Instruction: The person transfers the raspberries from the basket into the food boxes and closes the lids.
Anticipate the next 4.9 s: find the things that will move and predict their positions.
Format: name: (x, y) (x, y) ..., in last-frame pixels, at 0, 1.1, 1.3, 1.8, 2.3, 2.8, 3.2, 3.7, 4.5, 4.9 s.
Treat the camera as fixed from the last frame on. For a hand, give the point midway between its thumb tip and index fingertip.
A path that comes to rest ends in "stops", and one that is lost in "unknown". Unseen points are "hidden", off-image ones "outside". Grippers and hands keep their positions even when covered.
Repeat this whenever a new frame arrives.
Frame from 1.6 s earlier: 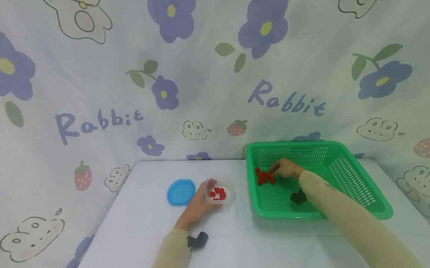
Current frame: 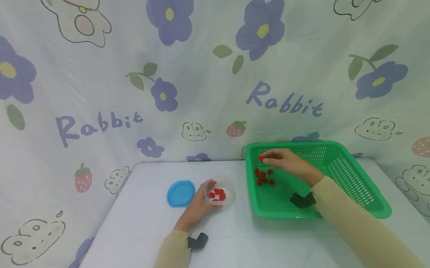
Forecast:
red raspberry: (261, 159) (233, 166) (226, 171) (216, 179) (212, 185) (215, 186) (217, 188) stops
right hand: (256, 159) (225, 170) (219, 174) (209, 181) (206, 186) (208, 188) (210, 190) (209, 194) (206, 192) (206, 189)

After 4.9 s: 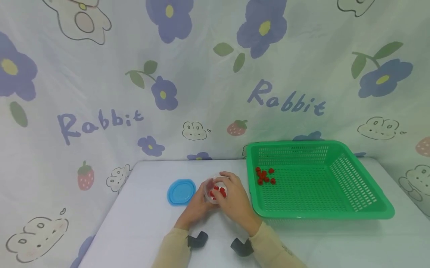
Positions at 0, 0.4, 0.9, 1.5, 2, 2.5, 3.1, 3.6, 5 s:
right hand: (207, 188) (212, 180) (229, 166) (244, 153) (254, 145) (260, 146) (266, 156) (264, 166) (263, 167)

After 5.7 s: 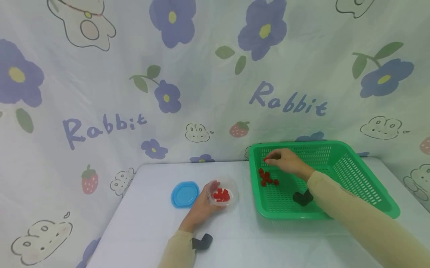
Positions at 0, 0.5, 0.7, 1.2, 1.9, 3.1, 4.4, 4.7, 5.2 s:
red raspberry: (267, 161) (263, 158) (261, 159) (249, 165) (230, 177) (222, 188) (221, 190) hidden hidden
right hand: (259, 161) (256, 159) (254, 161) (242, 169) (222, 180) (215, 190) (215, 193) (213, 193) (214, 187)

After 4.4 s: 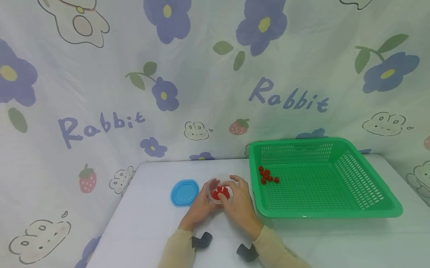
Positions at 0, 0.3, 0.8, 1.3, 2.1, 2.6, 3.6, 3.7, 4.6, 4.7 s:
right hand: (214, 192) (212, 191) (213, 186) (221, 178) (240, 162) (254, 152) (266, 152) (267, 154) (270, 173) (270, 175)

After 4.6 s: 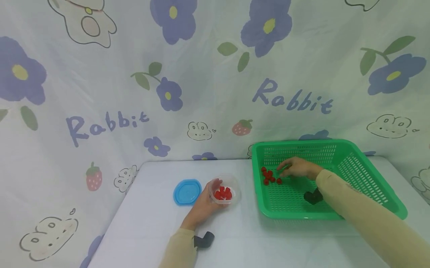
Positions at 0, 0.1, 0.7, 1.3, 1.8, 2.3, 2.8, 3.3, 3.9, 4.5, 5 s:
red raspberry: (279, 181) (279, 181) (279, 181) (279, 180) (275, 170) (275, 164) (270, 163) (261, 168) (246, 173) (228, 178) (222, 183)
right hand: (272, 174) (273, 176) (273, 183) (272, 182) (268, 173) (268, 167) (263, 166) (255, 172) (239, 177) (221, 181) (215, 186)

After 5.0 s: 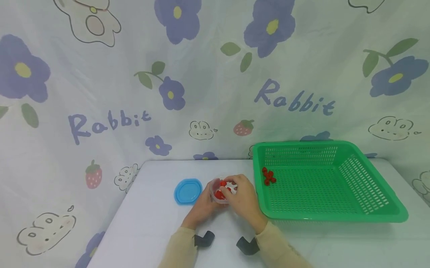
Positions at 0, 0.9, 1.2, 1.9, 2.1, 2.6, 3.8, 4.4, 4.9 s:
red raspberry: (223, 183) (229, 182) (230, 182) (232, 188) stops
right hand: (216, 186) (222, 184) (223, 184) (221, 184) (220, 185) (215, 186) (233, 168) (247, 153) (256, 149)

